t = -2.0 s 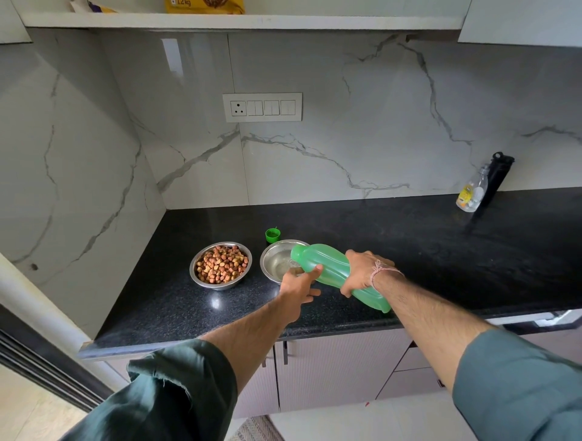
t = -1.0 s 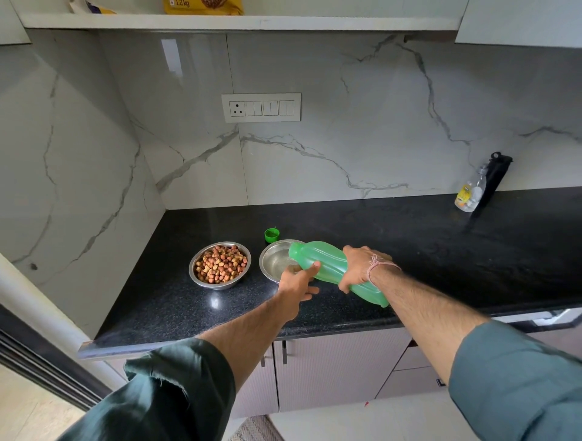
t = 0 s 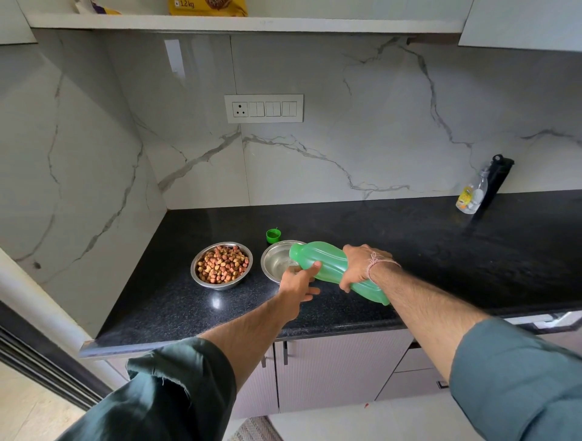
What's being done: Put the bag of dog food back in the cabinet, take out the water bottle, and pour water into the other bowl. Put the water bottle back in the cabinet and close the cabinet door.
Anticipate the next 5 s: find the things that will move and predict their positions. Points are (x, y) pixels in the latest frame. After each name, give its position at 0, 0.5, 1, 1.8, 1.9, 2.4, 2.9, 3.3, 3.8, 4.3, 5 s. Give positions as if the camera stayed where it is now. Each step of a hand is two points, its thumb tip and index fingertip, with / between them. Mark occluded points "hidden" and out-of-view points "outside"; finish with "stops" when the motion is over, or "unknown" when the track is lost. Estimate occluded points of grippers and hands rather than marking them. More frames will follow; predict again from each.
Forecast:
green plastic water bottle: (338, 269) (337, 269) (336, 268) (334, 268) (334, 268) (331, 266) (331, 266) (331, 266) (325, 228) (314, 204) (291, 214)
green bottle cap: (274, 235) (274, 235) (274, 235) (274, 235) (274, 235) (274, 235) (274, 235) (274, 235) (274, 235) (275, 229) (272, 194)
left hand: (318, 262)/(312, 265) (316, 261)/(310, 264) (315, 261)/(310, 263) (313, 260)/(310, 264) (313, 260)/(309, 265) (310, 259)/(307, 263) (309, 258)/(306, 263) (311, 253)/(304, 257) (315, 224)/(300, 210) (279, 232)/(267, 224) (276, 202)/(270, 189)
right hand: (343, 295)/(348, 262) (341, 295)/(346, 264) (340, 294)/(345, 264) (337, 294)/(345, 268) (337, 294)/(344, 269) (332, 292)/(341, 270) (329, 292)/(340, 271) (330, 287)/(341, 257) (320, 252)/(339, 226) (305, 225)/(320, 207) (286, 233)/(293, 212)

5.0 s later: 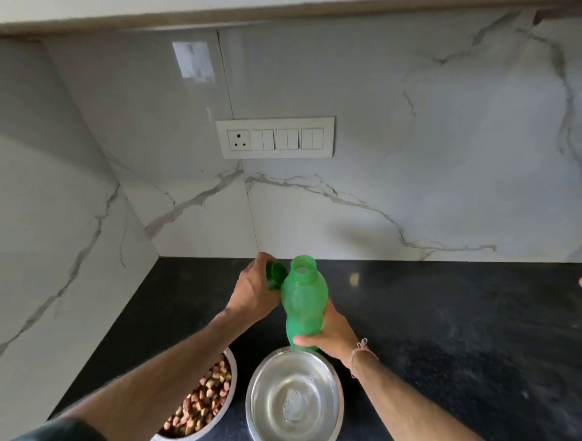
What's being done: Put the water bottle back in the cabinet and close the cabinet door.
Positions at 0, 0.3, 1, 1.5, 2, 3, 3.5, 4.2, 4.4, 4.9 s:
green plastic water bottle: (305, 304) (295, 306) (284, 316) (290, 319) (293, 320) (292, 321) (292, 320) (284, 322) (266, 308) (146, 164)
green bottle cap: (276, 275) (290, 263) (295, 260) (301, 267) (305, 270) (301, 272) (301, 275) (283, 275) (280, 245) outside
left hand: (281, 287)/(275, 264) (291, 278)/(298, 244) (316, 267)/(295, 247) (323, 270)/(307, 241) (308, 275)/(315, 255) (310, 287)/(318, 250) (301, 282)/(323, 262) (291, 294)/(308, 250) (275, 260)/(284, 224) outside
right hand: (293, 343)/(309, 297) (281, 304)/(292, 269) (272, 304)/(298, 276) (276, 304)/(297, 276) (276, 304)/(297, 277) (276, 304)/(293, 280) (278, 306)/(292, 283) (272, 309)/(291, 278) (263, 290)/(288, 247) outside

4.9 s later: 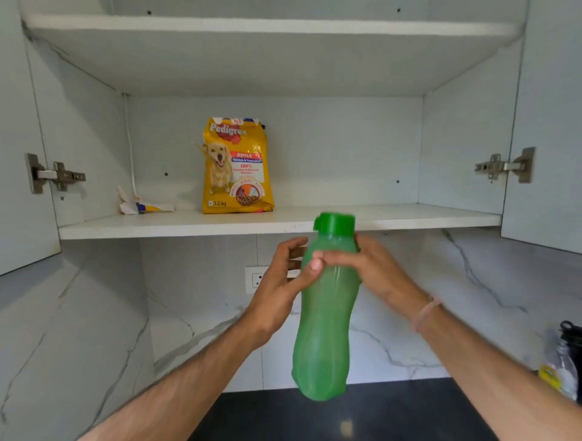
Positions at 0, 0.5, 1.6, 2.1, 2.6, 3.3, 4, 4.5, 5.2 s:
green plastic water bottle: (326, 309) (315, 133) (311, 156) (314, 157) (318, 157) (332, 139) stops
green bottle cap: (335, 225) (316, 52) (309, 107) (311, 110) (314, 108) (326, 69) stops
cabinet door with WS 19 label: (20, 145) (20, 145) (20, 145) (20, 145) (20, 145) (20, 145) outside outside outside
cabinet door with instruction sheet: (548, 127) (548, 127) (548, 127) (548, 127) (548, 127) (548, 127) (548, 127) outside outside
left hand: (322, 260)/(311, 240) (334, 176)/(299, 155) (315, 201)/(302, 195) (318, 204)/(302, 198) (298, 208)/(285, 215) (235, 284)/(230, 266) outside outside (134, 345)/(151, 326)
right hand: (312, 258)/(314, 245) (302, 115)/(331, 119) (302, 188)/(323, 177) (301, 189)/(326, 183) (306, 209)/(331, 193) (367, 234)/(370, 225) outside outside (512, 336)/(531, 335)

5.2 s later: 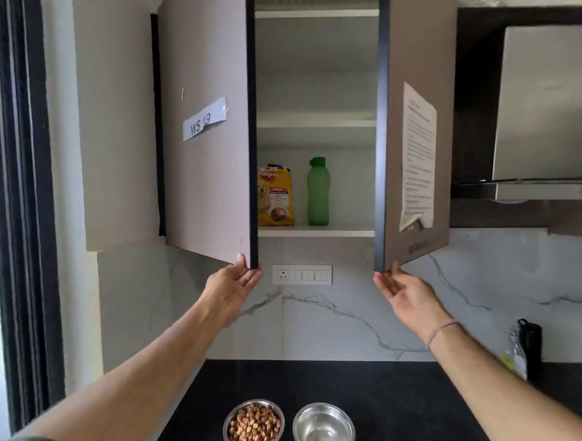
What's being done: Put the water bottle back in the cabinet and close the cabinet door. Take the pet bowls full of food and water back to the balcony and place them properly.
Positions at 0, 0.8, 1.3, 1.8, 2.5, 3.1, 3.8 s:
cabinet door with WS 19 label: (207, 127) (234, 155) (238, 160) (237, 166) (237, 191) (237, 191) hidden
cabinet door with instruction sheet: (416, 129) (382, 153) (381, 161) (380, 168) (374, 195) (374, 195) hidden
left hand: (246, 265)/(251, 260) (291, 247)/(293, 252) (299, 244)/(298, 249) (298, 242)/(299, 247) (292, 261)/(291, 271) (251, 375)/(250, 380) (229, 439)/outside
right hand: (388, 271)/(389, 267) (325, 255)/(324, 255) (319, 251)/(318, 249) (318, 247)/(316, 247) (316, 255)/(316, 260) (325, 352)/(329, 358) (346, 422)/(351, 434)

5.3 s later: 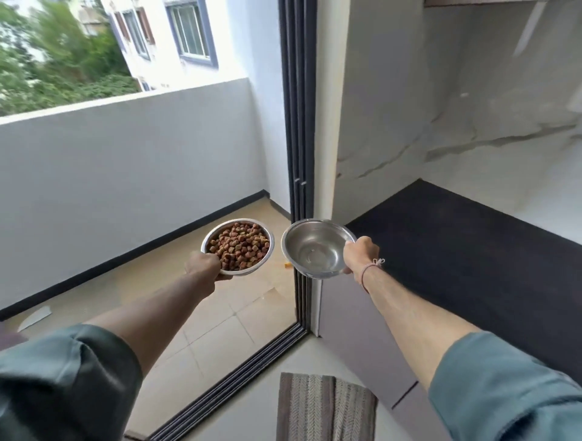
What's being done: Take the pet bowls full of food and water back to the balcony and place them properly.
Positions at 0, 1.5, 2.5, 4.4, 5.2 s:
steel bowl of kibble: (237, 246) (130, 212) (147, 213) (190, 280) (191, 282)
steel water bowl: (318, 248) (181, 189) (186, 189) (207, 250) (207, 252)
left hand: (211, 261)/(213, 260) (105, 224)/(105, 225) (132, 217)/(130, 221) (215, 291)/(210, 292) (210, 291)/(204, 294)
right hand: (353, 246)/(353, 251) (199, 180)/(201, 187) (198, 182)/(200, 187) (218, 249)/(219, 251) (219, 251)/(221, 254)

